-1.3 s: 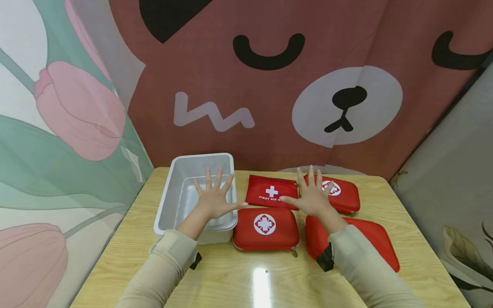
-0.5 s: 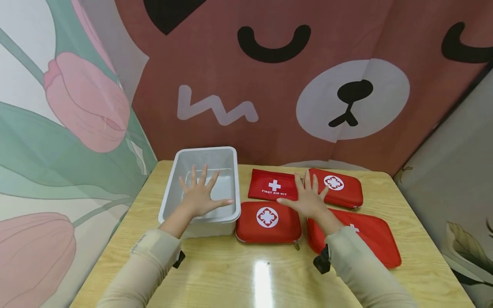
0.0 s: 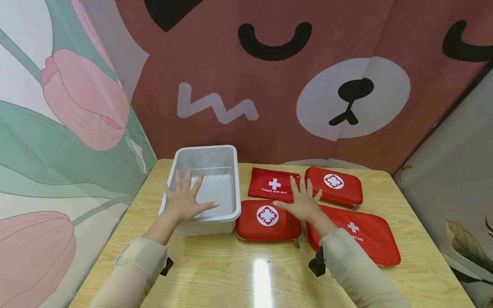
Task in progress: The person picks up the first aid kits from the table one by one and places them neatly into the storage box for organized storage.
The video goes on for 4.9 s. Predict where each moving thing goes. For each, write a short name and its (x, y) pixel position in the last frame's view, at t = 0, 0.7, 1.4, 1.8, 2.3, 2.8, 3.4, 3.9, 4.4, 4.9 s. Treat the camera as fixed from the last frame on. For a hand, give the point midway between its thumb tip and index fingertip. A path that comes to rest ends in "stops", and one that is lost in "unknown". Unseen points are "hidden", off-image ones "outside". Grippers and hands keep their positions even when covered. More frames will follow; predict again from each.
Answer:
left hand: (212, 188) (199, 193) (189, 200) (186, 203) unknown
right hand: (285, 189) (282, 197) (282, 204) (284, 206) (287, 208) (290, 213) (287, 221) (292, 215) stops

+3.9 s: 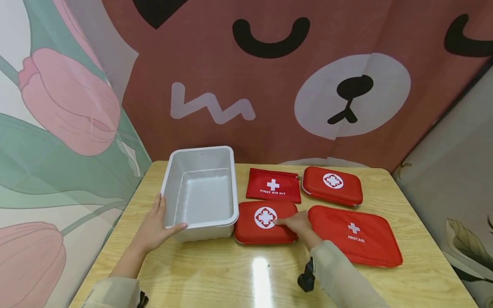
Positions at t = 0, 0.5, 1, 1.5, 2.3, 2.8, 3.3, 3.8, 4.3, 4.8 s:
red hard-shell first aid case with round emblem: (267, 222) (266, 221) (266, 218) (266, 213) (270, 205) (276, 195) (279, 184) (272, 178) (257, 174) (247, 175)
right hand: (292, 217) (292, 220) (293, 216) (294, 211) (301, 201) (307, 192) (313, 182) (307, 175) (293, 169) (280, 167)

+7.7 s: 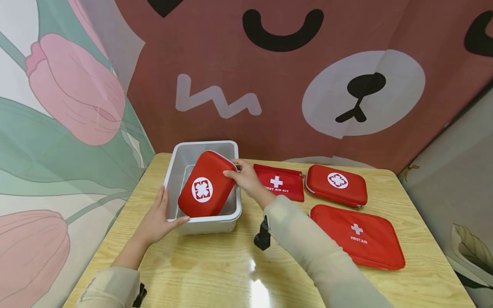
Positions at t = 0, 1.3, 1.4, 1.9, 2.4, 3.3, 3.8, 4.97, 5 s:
right hand: (228, 166) (216, 172) (216, 173) (218, 169) (225, 166) (256, 181) (275, 191) (310, 215) (310, 215)

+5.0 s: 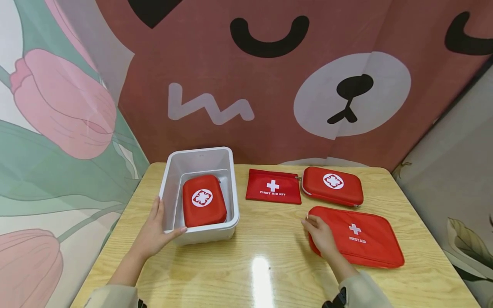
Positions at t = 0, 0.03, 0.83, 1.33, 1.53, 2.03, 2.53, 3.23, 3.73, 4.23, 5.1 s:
right hand: (307, 218) (308, 218) (340, 223) (358, 233) (369, 237) (393, 246) (406, 260) (394, 264) (393, 256) (386, 249) (394, 245)

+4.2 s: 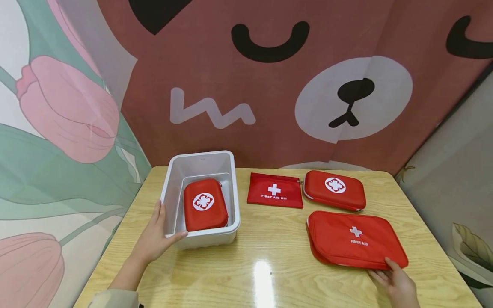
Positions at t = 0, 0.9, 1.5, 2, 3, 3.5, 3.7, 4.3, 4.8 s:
large red soft first aid bag: (357, 240) (357, 235) (345, 225) (331, 216) (312, 206) (306, 198) (300, 196) (282, 190) (269, 188)
right hand: (390, 254) (397, 251) (385, 237) (371, 226) (351, 212) (347, 205) (342, 202) (323, 192) (312, 189)

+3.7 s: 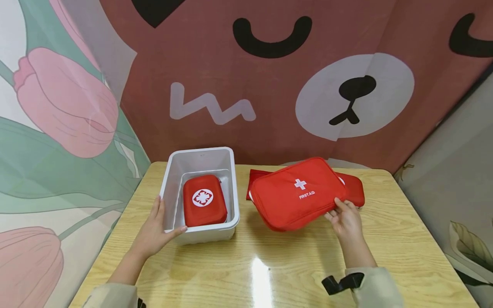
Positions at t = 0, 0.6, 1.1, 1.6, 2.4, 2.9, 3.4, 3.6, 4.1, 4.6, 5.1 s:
large red soft first aid bag: (300, 193) (282, 187) (269, 185) (257, 180) (239, 176) (232, 177) (225, 179) (221, 180) (213, 181) (208, 184) (204, 190)
right hand: (341, 199) (323, 189) (311, 186) (298, 177) (279, 171) (271, 169) (261, 167) (257, 166) (246, 163) (236, 161) (227, 165)

